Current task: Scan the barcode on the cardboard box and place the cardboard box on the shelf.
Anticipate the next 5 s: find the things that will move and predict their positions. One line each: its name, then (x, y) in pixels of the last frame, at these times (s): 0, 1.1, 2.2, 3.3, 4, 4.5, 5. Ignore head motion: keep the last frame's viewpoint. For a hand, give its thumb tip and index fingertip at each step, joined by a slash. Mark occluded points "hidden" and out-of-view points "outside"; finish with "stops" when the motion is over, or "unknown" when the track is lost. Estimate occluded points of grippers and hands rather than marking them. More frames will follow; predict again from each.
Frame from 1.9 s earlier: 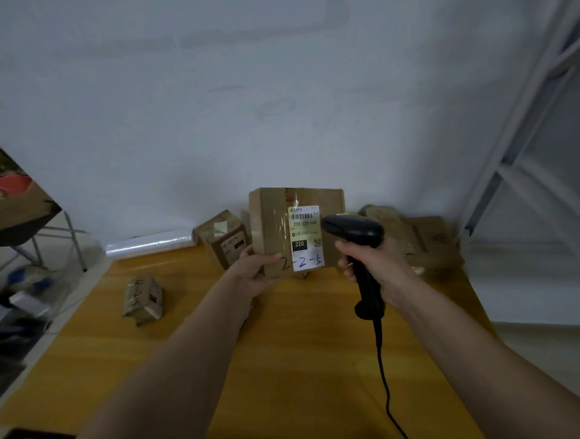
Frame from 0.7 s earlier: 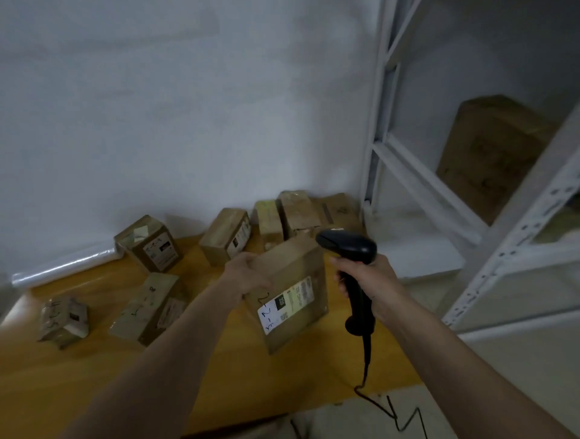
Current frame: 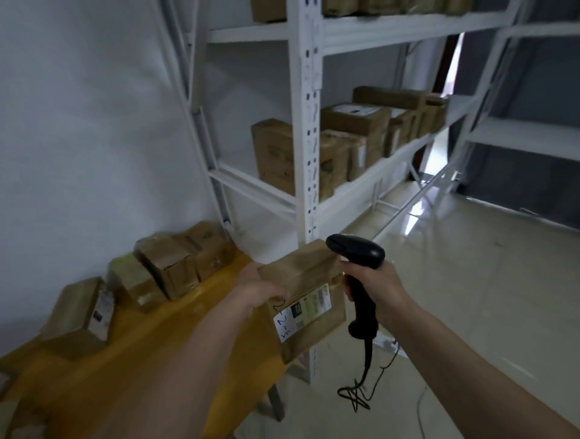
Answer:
black corded barcode scanner: (361, 267) (562, 198) (538, 133) (487, 87) (458, 97) (463, 99) (473, 99)
flat cardboard box marked 2-2-5: (304, 300) (478, 205) (487, 135) (463, 81) (438, 89) (440, 89) (445, 88)
left hand: (291, 296)/(270, 270) (469, 196)/(438, 209) (486, 152)/(465, 150) (476, 100)/(457, 95) (448, 112)/(443, 111) (445, 113)/(444, 109) (450, 108)/(460, 107)
right hand: (338, 268)/(342, 270) (542, 194)/(543, 194) (524, 131)/(524, 133) (480, 85)/(479, 85) (453, 94)/(448, 98) (455, 97)/(455, 99) (466, 100)/(466, 100)

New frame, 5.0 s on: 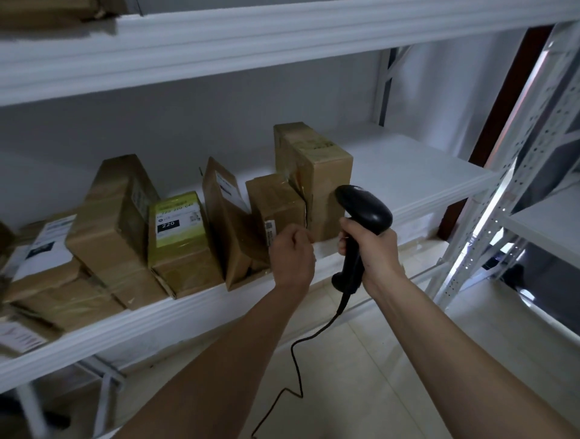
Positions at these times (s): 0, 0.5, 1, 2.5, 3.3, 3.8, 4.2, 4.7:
black corded barcode scanner: (361, 224) (209, 283) outside outside outside outside outside outside
left hand: (296, 234)/(312, 241) (163, 326)/(176, 331) outside outside outside outside outside outside
right hand: (340, 224)/(342, 223) (181, 296)/(187, 296) outside outside outside outside outside outside

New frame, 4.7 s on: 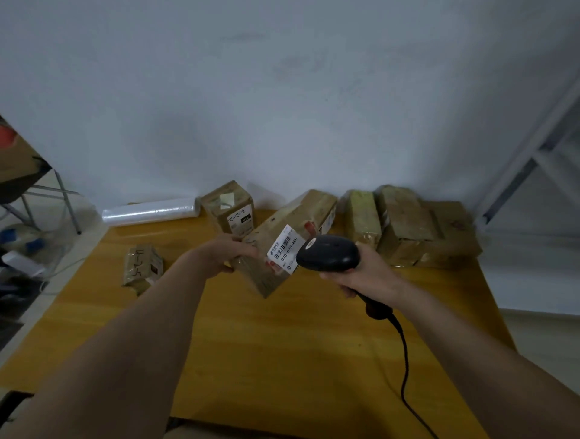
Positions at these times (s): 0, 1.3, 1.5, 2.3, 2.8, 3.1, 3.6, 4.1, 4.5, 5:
black corded barcode scanner: (338, 262) (459, 295) (508, 310) outside hidden hidden hidden hidden hidden hidden
oblong cardboard box with red-printed tape: (276, 249) (340, 254) (371, 272) outside outside hidden hidden hidden hidden hidden
left hand: (264, 260)/(256, 249) (327, 268)/(316, 257) (367, 287)/(344, 272) outside outside unknown
right hand: (322, 278)/(321, 263) (433, 313)/(431, 294) (477, 322)/(477, 318) outside unknown

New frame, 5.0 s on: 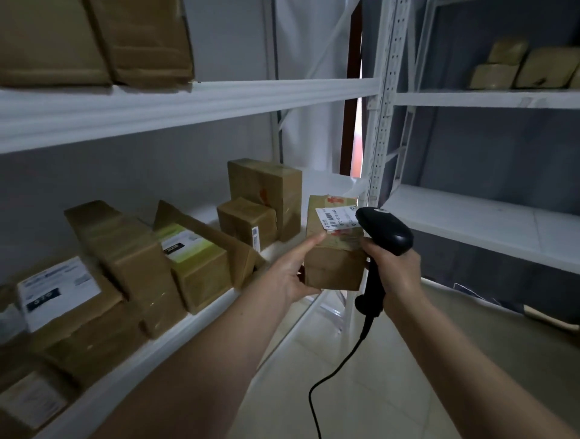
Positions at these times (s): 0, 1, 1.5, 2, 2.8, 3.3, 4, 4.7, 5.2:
black corded barcode scanner: (382, 244) (332, 191) (335, 193) (286, 216) hidden hidden hidden hidden hidden
oblong cardboard box with red-printed tape: (335, 242) (314, 205) (308, 194) (308, 194) hidden hidden hidden hidden hidden
right hand: (359, 241)/(371, 234) (320, 195)/(323, 191) (323, 197)/(326, 194) (276, 229)/(275, 229) unknown

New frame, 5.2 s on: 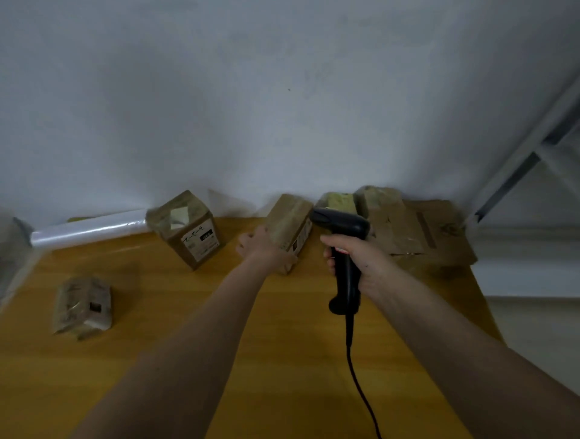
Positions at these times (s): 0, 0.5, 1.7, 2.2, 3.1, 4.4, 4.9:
black corded barcode scanner: (344, 240) (355, 252) outside hidden outside hidden hidden
small cardboard box with 070 label: (288, 228) (290, 233) (381, 242) (393, 234) (365, 238) hidden hidden
left hand: (295, 255)/(263, 226) (297, 256)/(259, 226) (457, 372)/(381, 285) (491, 405)/(374, 276) (413, 372)/(331, 267) unknown
right hand: (317, 239)/(320, 241) (330, 250)/(332, 254) outside unknown

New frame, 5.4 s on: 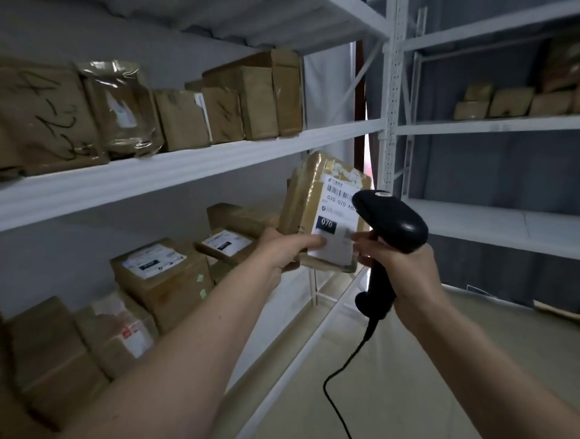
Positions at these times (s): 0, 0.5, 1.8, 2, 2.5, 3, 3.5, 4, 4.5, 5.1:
black corded barcode scanner: (388, 238) (381, 148) (338, 125) (314, 151) (199, 258) outside hidden hidden hidden hidden
small cardboard box with 070 label: (324, 211) (346, 119) (313, 105) (313, 105) hidden hidden hidden hidden hidden hidden
left hand: (326, 242)/(302, 235) (350, 135)/(315, 128) (304, 116)/(305, 96) (277, 150)/(282, 133) (108, 330)/(113, 292) unknown
right hand: (355, 245)/(358, 236) (358, 154)/(363, 145) (326, 128)/(328, 121) (302, 159)/(305, 153) (181, 285)/(188, 279) outside unknown

